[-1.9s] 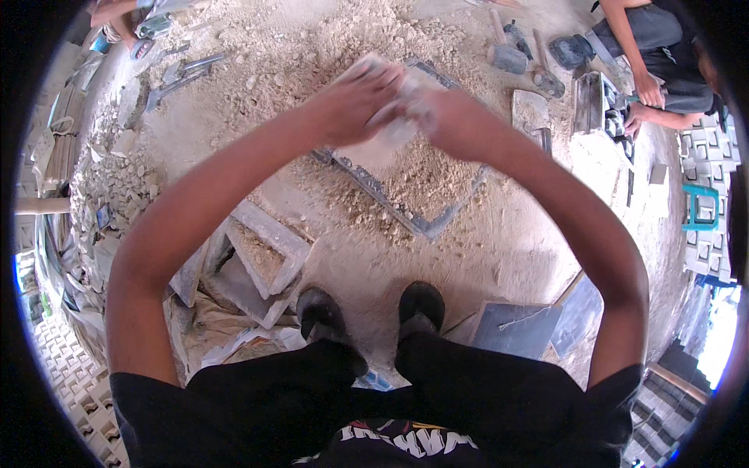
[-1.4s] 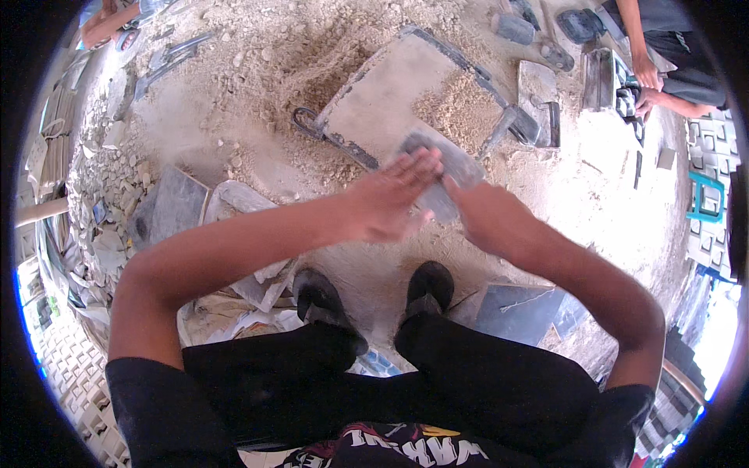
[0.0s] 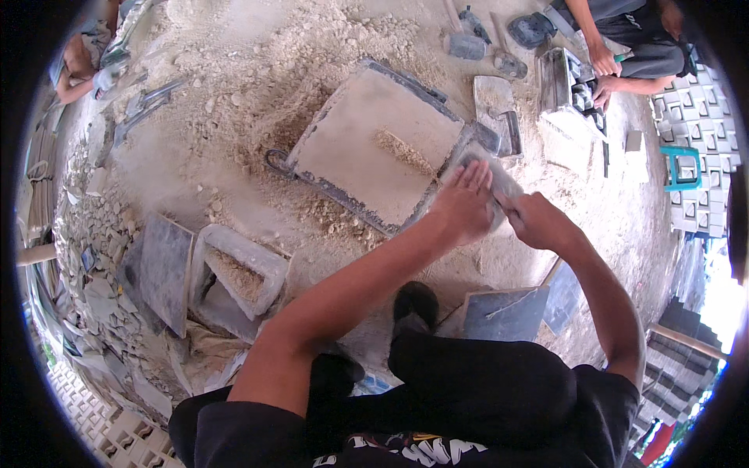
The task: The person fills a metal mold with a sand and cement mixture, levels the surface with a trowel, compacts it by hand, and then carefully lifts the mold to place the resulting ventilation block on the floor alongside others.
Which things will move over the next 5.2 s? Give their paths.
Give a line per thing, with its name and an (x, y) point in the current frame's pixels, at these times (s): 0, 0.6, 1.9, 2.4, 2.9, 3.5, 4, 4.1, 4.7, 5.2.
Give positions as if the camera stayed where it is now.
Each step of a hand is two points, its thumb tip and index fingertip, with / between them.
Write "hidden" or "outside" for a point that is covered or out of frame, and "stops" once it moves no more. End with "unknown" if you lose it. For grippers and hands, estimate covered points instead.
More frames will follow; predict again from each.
square-bladed metal trowel: (494, 187) (374, 90) (469, 198) (441, 128) (467, 186) (374, 80) (508, 235) (507, 227) (449, 198) (392, 149)
left hand: (487, 212)/(482, 180) (381, 97)/(373, 72) (467, 230)/(459, 190) (437, 160)/(433, 144) (474, 222)/(454, 179) (393, 109)/(388, 90) (510, 246)/(499, 213) (504, 251)/(497, 212) (451, 222)/(438, 182) (387, 173)/(388, 157)
right hand: (514, 217)/(512, 220) (403, 101)/(401, 100) (486, 227)/(471, 205) (453, 157)/(446, 146) (481, 213)/(473, 202) (409, 103)/(403, 102) (526, 247)/(518, 245) (519, 242)/(508, 234) (469, 233)/(455, 210) (408, 175)/(402, 169)

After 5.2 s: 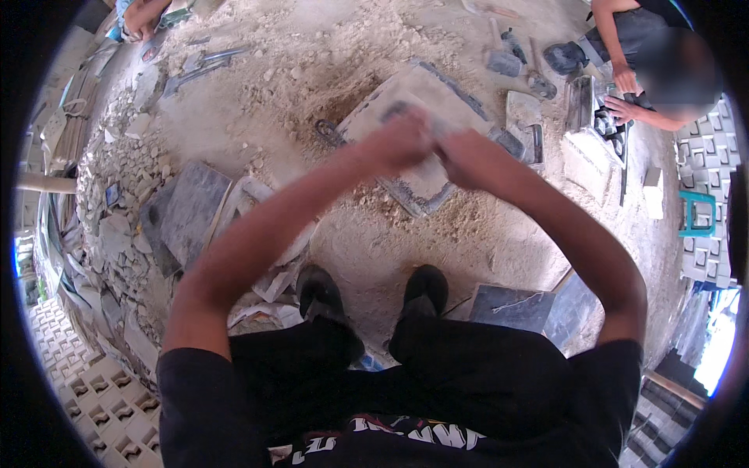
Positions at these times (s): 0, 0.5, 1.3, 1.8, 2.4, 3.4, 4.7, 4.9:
square-bladed metal trowel: (429, 135) (464, 215) (462, 99) (405, 65) (354, 101) (346, 101) (458, 196) (489, 149)
left hand: (422, 155)/(424, 143) (465, 246)/(458, 204) (354, 126)/(356, 117) (334, 67)/(336, 83) (296, 56)/(301, 70) (297, 58)/(296, 69) (366, 155)/(355, 131) (363, 144)/(344, 106)
right hand: (440, 157)/(435, 153) (479, 248)/(464, 221) (488, 124)/(493, 119) (432, 67)/(433, 66) (386, 106)/(385, 105) (387, 105)/(388, 108) (493, 204)/(480, 187) (510, 179)/(506, 163)

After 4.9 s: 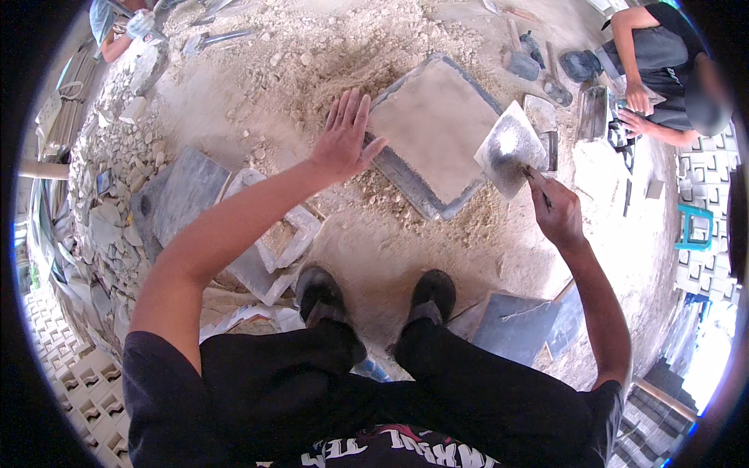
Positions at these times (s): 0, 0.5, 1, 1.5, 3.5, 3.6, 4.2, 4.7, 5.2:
square-bladed metal trowel: (515, 156) (510, 162) (444, 164) (384, 52) (436, 124) (432, 157) (493, 174) (515, 179) (489, 114)
left hand: (384, 138)/(365, 96) (429, 222)/(449, 182) (421, 202)/(432, 152) (368, 68)/(369, 40) (421, 150)/(430, 109) (413, 170)/(425, 131) (466, 206)/(461, 167) (500, 200)/(507, 169) (482, 138)/(483, 106)
right hand: (534, 188)/(531, 171) (525, 191)/(524, 178) (473, 189)/(467, 176) (405, 69)/(412, 71) (459, 156)/(458, 155) (457, 194)/(454, 193) (516, 203)/(511, 190) (521, 204)/(524, 209) (500, 132)/(505, 135)

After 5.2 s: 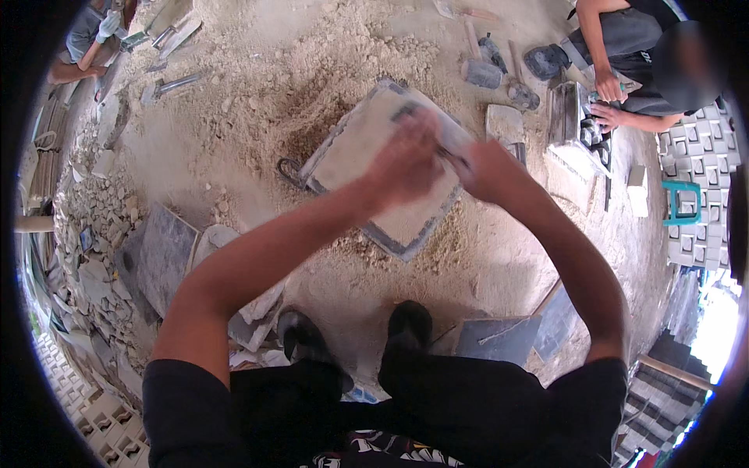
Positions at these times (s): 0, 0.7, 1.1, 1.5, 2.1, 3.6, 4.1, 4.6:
square-bladed metal trowel: (440, 140) (506, 251) (409, 218) (474, 145) (383, 190) (489, 109) (339, 155) (330, 179)
left hand: (435, 167)/(433, 132) (466, 280)/(480, 245) (402, 282)/(408, 232) (471, 199)/(472, 158) (381, 233)/(384, 183) (462, 126)/(451, 116) (339, 161)/(350, 169) (327, 191)/(338, 192)
right hand: (453, 161)/(460, 161) (514, 269)/(529, 272) (428, 218)/(448, 204) (481, 142)/(498, 124) (393, 182)/(413, 161) (483, 132)/(492, 133) (453, 226)/(457, 220) (435, 258)/(426, 235)

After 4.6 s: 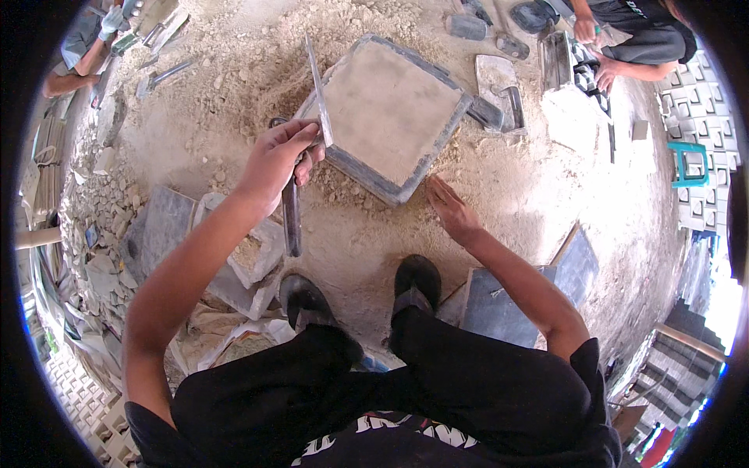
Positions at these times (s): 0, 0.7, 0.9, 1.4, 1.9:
square-bladed metal trowel: (317, 117) (287, 101) (280, 113) (275, 115) (355, 57)
left hand: (314, 128)/(326, 131) (285, 106)/(294, 112) (279, 113)/(289, 125) (273, 117)/(285, 124) (327, 104)/(326, 85)
right hand: (439, 211)/(428, 187) (390, 139)/(388, 135) (349, 138)/(350, 130) (353, 133)/(349, 121) (359, 139)/(364, 133)

